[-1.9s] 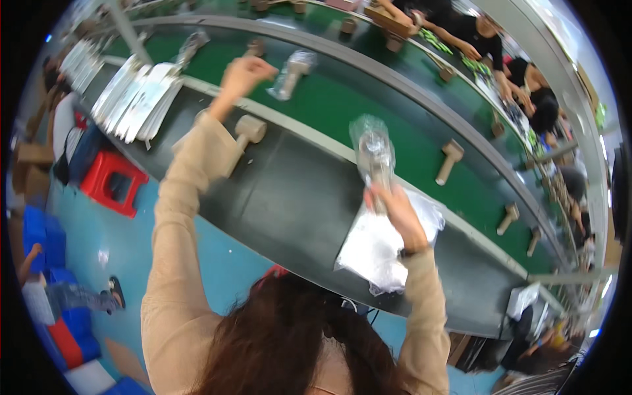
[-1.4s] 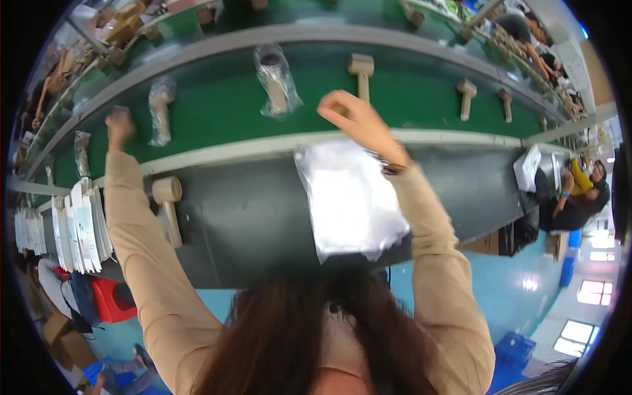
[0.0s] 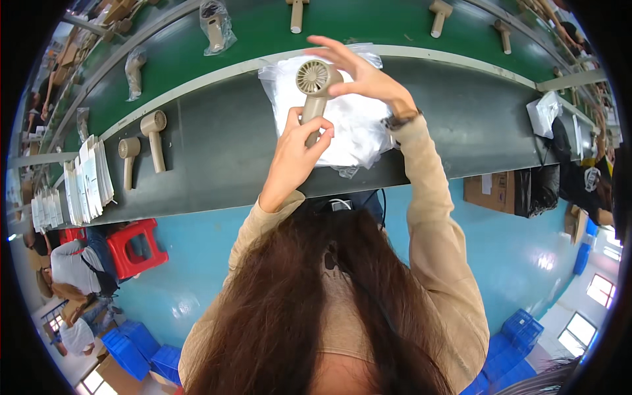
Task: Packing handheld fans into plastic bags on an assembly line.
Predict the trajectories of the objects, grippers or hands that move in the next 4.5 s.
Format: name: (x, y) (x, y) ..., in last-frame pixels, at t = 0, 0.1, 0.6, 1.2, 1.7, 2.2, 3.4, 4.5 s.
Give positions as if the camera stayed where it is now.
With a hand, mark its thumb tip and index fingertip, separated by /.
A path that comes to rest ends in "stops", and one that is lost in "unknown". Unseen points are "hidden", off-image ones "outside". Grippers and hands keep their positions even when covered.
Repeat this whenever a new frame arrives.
beige handheld fan: (315, 96) (313, 94) (383, 99) (376, 102) (398, 139) (408, 139) (381, 139) (325, 173)
clear plastic bag: (341, 133) (339, 134) (339, 135) (345, 134) (346, 166) (356, 153) (355, 143) (327, 167)
left hand: (329, 132)/(328, 129) (328, 135)/(328, 133) (338, 130)/(335, 130) (351, 145)/(347, 110) (347, 132)/(316, 88) (335, 106)/(335, 89) (349, 85)/(363, 86) (320, 112)/(333, 121)
right hand: (331, 82)/(321, 49) (325, 88)/(306, 57) (393, 119)/(404, 62) (382, 96)/(393, 65) (340, 133)/(357, 91) (366, 141)/(375, 134) (387, 132)/(411, 125) (413, 131)/(443, 115)

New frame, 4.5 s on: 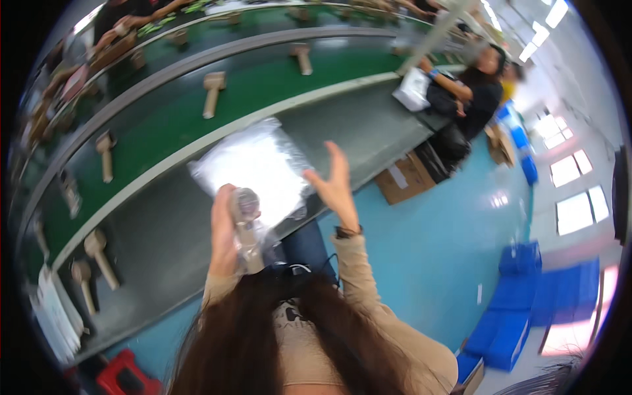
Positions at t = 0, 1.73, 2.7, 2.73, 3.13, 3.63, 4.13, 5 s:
beige handheld fan: (247, 223) (343, 144) (440, 114) (441, 114) hidden hidden hidden hidden
beige handheld fan: (106, 154) (106, 154) (106, 154) (106, 154) (177, 102) (131, 201) (126, 215) (349, 113)
beige handheld fan: (212, 92) (226, 126) (156, 112) (157, 111) (149, 114) (126, 208) (119, 226) (130, 213)
clear plastic bag: (251, 229) (337, 154) (433, 116) (434, 117) (394, 105) (271, 136) (257, 157) (338, 108)
left hand: (228, 186)/(241, 190) (225, 126)/(235, 128) (162, 128)/(150, 114) (161, 128)/(150, 114) (163, 128)/(153, 120) (149, 215)/(134, 208) (138, 231)/(129, 230) (295, 135)/(289, 116)
right hand: (308, 170)/(326, 145) (343, 136)/(333, 145) (434, 110)/(433, 110) (436, 111)/(435, 111) (392, 102)/(386, 100) (256, 133)/(246, 137) (240, 182)/(234, 147) (358, 109)/(360, 100)

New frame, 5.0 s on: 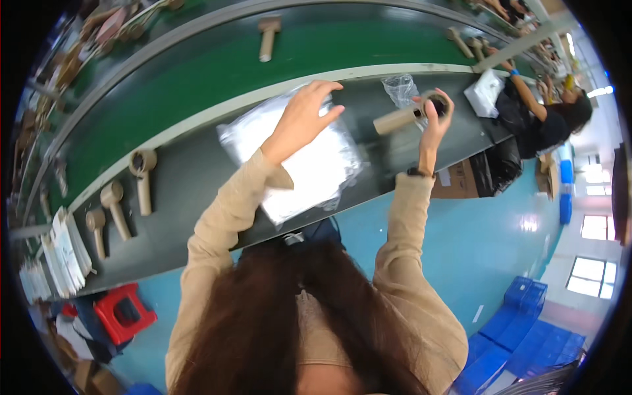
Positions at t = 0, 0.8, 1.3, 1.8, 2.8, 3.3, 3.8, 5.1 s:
beige handheld fan: (417, 112) (344, 165) (326, 143) (300, 159) (268, 167) (260, 165) (286, 187) (221, 178)
clear plastic bag: (401, 92) (296, 129) (282, 164) (285, 175) (283, 177) (280, 172) (289, 188) (236, 168)
left hand: (344, 115)/(341, 91) (276, 121)/(289, 111) (270, 144)/(261, 132) (283, 145)/(292, 139) (283, 171)/(266, 146) (285, 174)/(269, 148) (287, 195)/(275, 170) (270, 156)/(249, 134)
right hand: (423, 100)/(428, 89) (366, 162)/(327, 122) (317, 166)/(402, 93) (287, 161)/(334, 116) (304, 143)/(298, 135) (312, 150)/(312, 147) (305, 164)/(299, 156) (316, 182)/(319, 169)

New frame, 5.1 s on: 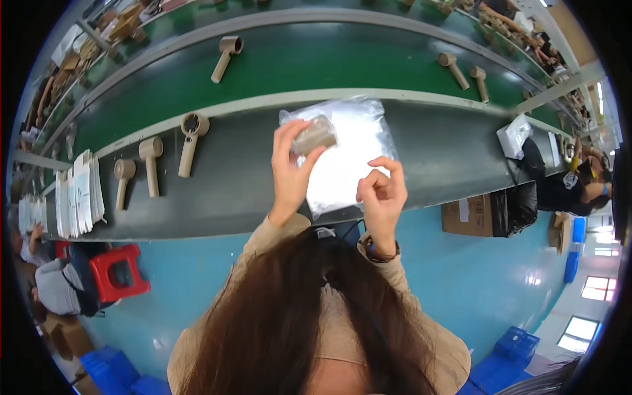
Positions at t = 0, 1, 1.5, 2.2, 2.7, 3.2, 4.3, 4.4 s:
beige handheld fan: (313, 137) (306, 124) (320, 46) (323, 62) stops
beige handheld fan: (225, 56) (225, 56) (200, 61) (323, 147) (330, 142) (337, 148) (376, 205) (374, 197)
clear plastic bag: (314, 140) (301, 124) (318, 42) (323, 65) stops
clear plastic bag: hidden hidden hidden (349, 171) (349, 182) (346, 210) (339, 209) (340, 205)
left hand: (324, 150)/(309, 126) (275, 125)/(283, 98) (201, 77)/(188, 63) (323, 182)/(326, 181) (337, 177)/(333, 176) (332, 188)/(326, 193) (350, 187)/(340, 200) (355, 191)/(346, 207)
right hand: (362, 179)/(367, 167) (335, 158)/(343, 140) (313, 60)/(338, 48) (375, 181)/(374, 179) (361, 170)/(364, 157) (338, 160)/(320, 115) (357, 220)/(381, 182) (354, 210)/(378, 174)

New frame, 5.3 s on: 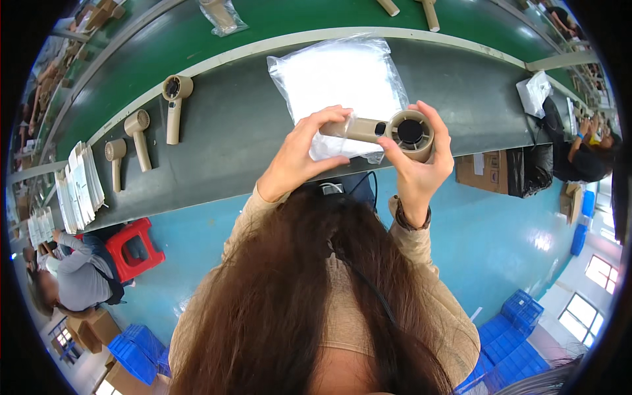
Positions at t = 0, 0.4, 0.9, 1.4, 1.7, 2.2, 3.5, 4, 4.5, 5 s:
beige handheld fan: (387, 132) (381, 114) (354, 132) (341, 147) (336, 157) (349, 174) (334, 197) (330, 154) (342, 126) (370, 12)
clear plastic bag: (344, 141) (353, 136) (359, 162) (355, 179) (349, 188) (361, 184) (344, 202) (339, 159) (338, 125) (367, 8)
left hand: (345, 156)/(343, 121) (362, 159)/(360, 106) (367, 151)/(358, 98) (327, 122)/(337, 99) (299, 112)/(337, 105) (315, 119)/(347, 124) (325, 132)/(353, 156) (298, 116)/(327, 137) (297, 122)/(289, 112) (268, 15)/(236, 9)
right hand: (379, 137)/(419, 106) (356, 110)/(392, 82) (388, 88)/(376, 76) (373, 139)/(375, 130) (357, 151)/(365, 138) (372, 130)/(374, 128) (388, 113)/(386, 102) (370, 154)/(376, 120) (346, 155)/(352, 134) (366, 33)/(369, 33)

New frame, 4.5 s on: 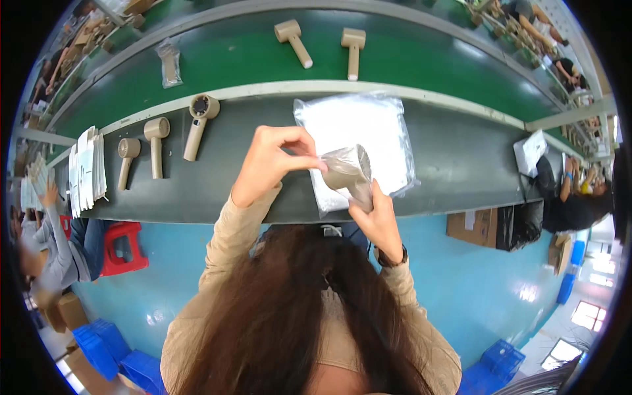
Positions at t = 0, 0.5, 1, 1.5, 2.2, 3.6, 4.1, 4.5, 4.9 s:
beige handheld fan: (352, 175) (391, 69) (373, 39) stops
beige handheld fan: (292, 40) (292, 40) (268, 42) (344, 80) (448, 164) (419, 215) (421, 220) (419, 227) (409, 209)
clear plastic bag: (350, 174) (389, 65) (372, 41) stops
clear plastic bag: hidden hidden hidden hidden hidden (372, 177) (372, 181) (376, 184) (388, 187)
left hand: (317, 166)/(312, 155) (299, 54)/(271, 41) (278, 52)/(257, 34) (339, 118)/(312, 69) (355, 149)/(351, 146) (376, 180)/(380, 172) (375, 191)/(379, 174) (379, 191)/(376, 181) (388, 198)/(389, 194)
right hand: (353, 202)/(361, 183) (385, 89)/(387, 89) (383, 37)/(405, 29) unknown

